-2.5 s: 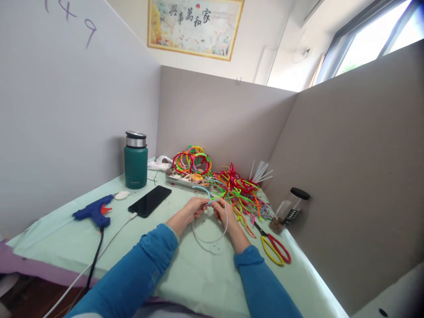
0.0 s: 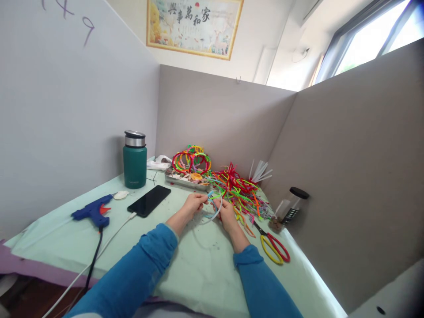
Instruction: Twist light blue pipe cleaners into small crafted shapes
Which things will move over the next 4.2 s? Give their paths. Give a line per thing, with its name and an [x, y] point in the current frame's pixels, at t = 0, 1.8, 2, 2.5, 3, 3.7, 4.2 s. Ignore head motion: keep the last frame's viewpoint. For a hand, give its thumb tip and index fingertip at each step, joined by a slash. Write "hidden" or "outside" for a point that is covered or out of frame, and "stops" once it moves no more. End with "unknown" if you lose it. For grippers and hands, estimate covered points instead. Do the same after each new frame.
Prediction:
thin white headband: [213, 217] [210, 215] [210, 216] [212, 232] [210, 241] [211, 242] [213, 239]
right hand: [215, 199]/[214, 206] [211, 203]/[214, 204] [211, 202]/[215, 204] [208, 205]/[211, 204] [209, 204]/[210, 204] [211, 202]/[212, 205] [215, 199]/[216, 204]

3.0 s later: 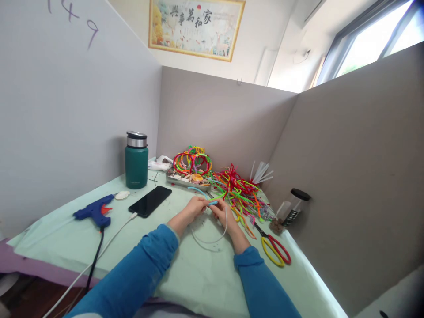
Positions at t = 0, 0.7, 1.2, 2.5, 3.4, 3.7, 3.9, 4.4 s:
thin white headband: [211, 242] [211, 243] [214, 240] [215, 237] [213, 231] [213, 231] [213, 231] [213, 224]
left hand: [214, 200]/[206, 207] [213, 200]/[206, 205] [210, 199]/[209, 202] stops

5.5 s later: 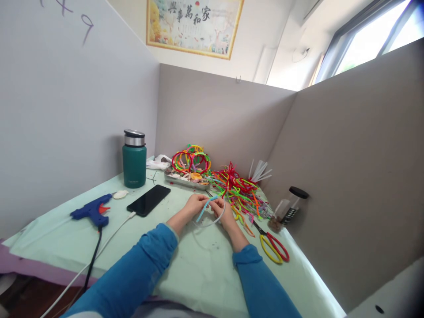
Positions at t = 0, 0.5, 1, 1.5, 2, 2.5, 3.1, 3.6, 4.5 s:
thin white headband: [213, 223] [212, 230] [212, 238] [210, 239] [209, 234] [208, 237] [212, 234] [212, 234] [211, 228]
light blue pipe cleaner: [205, 207] [203, 200] [204, 198] [209, 201] [210, 202] [210, 202] [213, 201] [209, 203] [209, 198]

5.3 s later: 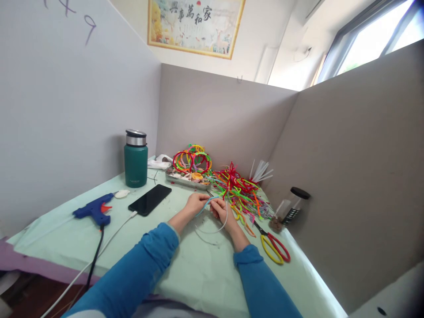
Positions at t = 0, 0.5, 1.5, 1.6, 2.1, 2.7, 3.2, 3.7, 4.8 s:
thin white headband: [213, 232] [213, 232] [212, 238] [212, 238] [212, 239] [213, 236] [212, 233] [211, 234] [194, 203]
right hand: [212, 201]/[209, 205] [213, 199]/[210, 207] [215, 197]/[215, 206] [214, 198]/[215, 207] [215, 197]/[215, 206] [216, 198]/[216, 203] [213, 200]/[216, 204] [217, 198]/[216, 200] [218, 198]/[216, 198]

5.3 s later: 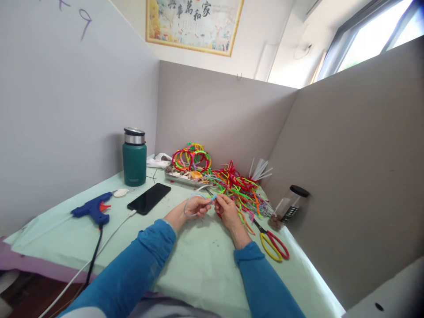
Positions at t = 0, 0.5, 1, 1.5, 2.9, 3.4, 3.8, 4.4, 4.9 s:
thin white headband: [192, 195] [197, 207] [194, 190] [200, 198] [200, 199] [200, 199] [199, 199] [190, 198] [190, 198]
light blue pipe cleaner: [213, 198] [214, 199] [207, 187] [212, 202] stops
right hand: [218, 197]/[215, 198] [218, 197]/[215, 198] [228, 192]/[226, 194] [221, 195]/[219, 194] [219, 196]/[216, 196] [219, 196]/[216, 196] stops

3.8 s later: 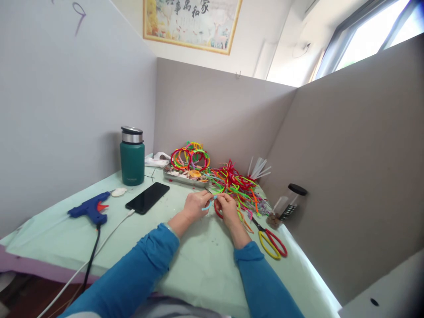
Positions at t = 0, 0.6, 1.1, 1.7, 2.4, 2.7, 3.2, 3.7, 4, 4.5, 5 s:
thin white headband: [197, 198] [189, 197] [188, 197] [189, 197] [190, 197] [190, 196] [190, 195] [189, 195] [187, 196] [186, 193] [193, 195]
light blue pipe cleaner: [210, 202] [209, 203] [209, 201] [209, 203] [212, 203] [212, 199] [213, 198] [220, 195] [217, 197] [214, 196] [217, 199]
left hand: [209, 201]/[213, 198] [208, 201]/[211, 200] [207, 199]/[211, 198] [207, 204]/[211, 204] [208, 203]/[212, 199] [207, 202]/[209, 199] [210, 202]/[215, 196] [210, 201]/[214, 199] [212, 201]/[211, 199] [207, 200]/[207, 203] [213, 203]/[210, 206]

